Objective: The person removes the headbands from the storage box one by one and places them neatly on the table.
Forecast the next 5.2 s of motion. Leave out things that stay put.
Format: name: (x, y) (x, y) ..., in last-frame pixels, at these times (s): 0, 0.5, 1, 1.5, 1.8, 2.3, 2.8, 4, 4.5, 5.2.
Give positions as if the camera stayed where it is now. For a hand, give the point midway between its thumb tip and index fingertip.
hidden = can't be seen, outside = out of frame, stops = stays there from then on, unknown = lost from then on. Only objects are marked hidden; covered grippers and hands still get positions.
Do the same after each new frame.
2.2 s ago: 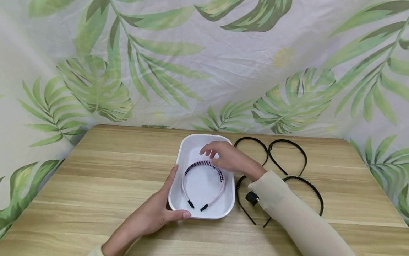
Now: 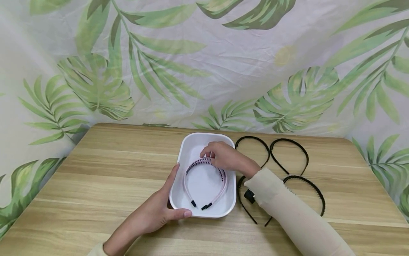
pink headband with black teeth: (205, 182) (206, 180) (207, 178) (212, 172) (220, 171) (239, 166) (259, 169) (304, 166) (316, 165) (326, 167)
right hand: (199, 159) (199, 157) (201, 154) (206, 148) (213, 146) (230, 140) (248, 144) (287, 144) (298, 144) (309, 146)

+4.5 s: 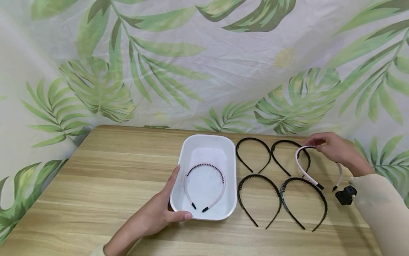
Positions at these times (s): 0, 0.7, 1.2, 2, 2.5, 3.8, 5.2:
pink headband with black teeth: (318, 167) (328, 168) (332, 167) stops
right hand: (300, 145) (311, 148) (316, 148) (319, 148) (319, 147) (318, 147) (301, 145)

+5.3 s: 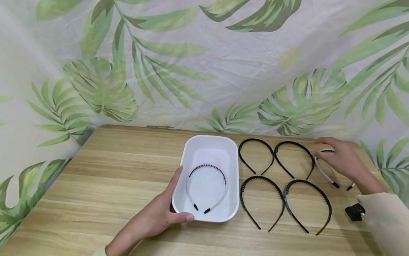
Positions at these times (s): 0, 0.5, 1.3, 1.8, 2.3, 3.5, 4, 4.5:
right hand: (302, 146) (286, 148) (259, 153) (243, 160) (225, 163) (205, 161) stops

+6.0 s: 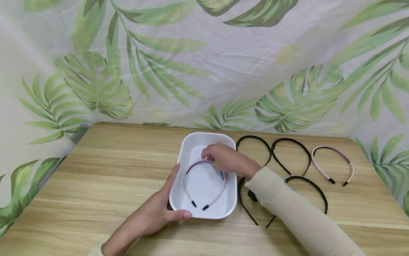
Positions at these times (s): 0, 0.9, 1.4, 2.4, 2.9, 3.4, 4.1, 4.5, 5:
pink headband with black teeth: (204, 184) (205, 184) (206, 182) (208, 178) (208, 173) (214, 171) (235, 169) (250, 169) (272, 172)
right hand: (201, 161) (199, 160) (199, 159) (199, 153) (202, 148) (208, 144) (228, 142) (241, 143) (261, 146)

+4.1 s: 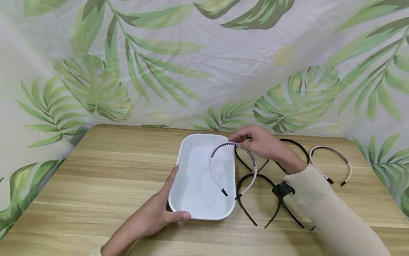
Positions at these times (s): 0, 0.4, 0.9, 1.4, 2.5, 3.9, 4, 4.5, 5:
pink headband with black teeth: (233, 170) (249, 170) (270, 173) (289, 178) (335, 200) (354, 211) stops
right hand: (227, 142) (240, 144) (260, 147) (277, 154) (319, 174) (335, 182) (335, 183) (333, 184) (332, 185)

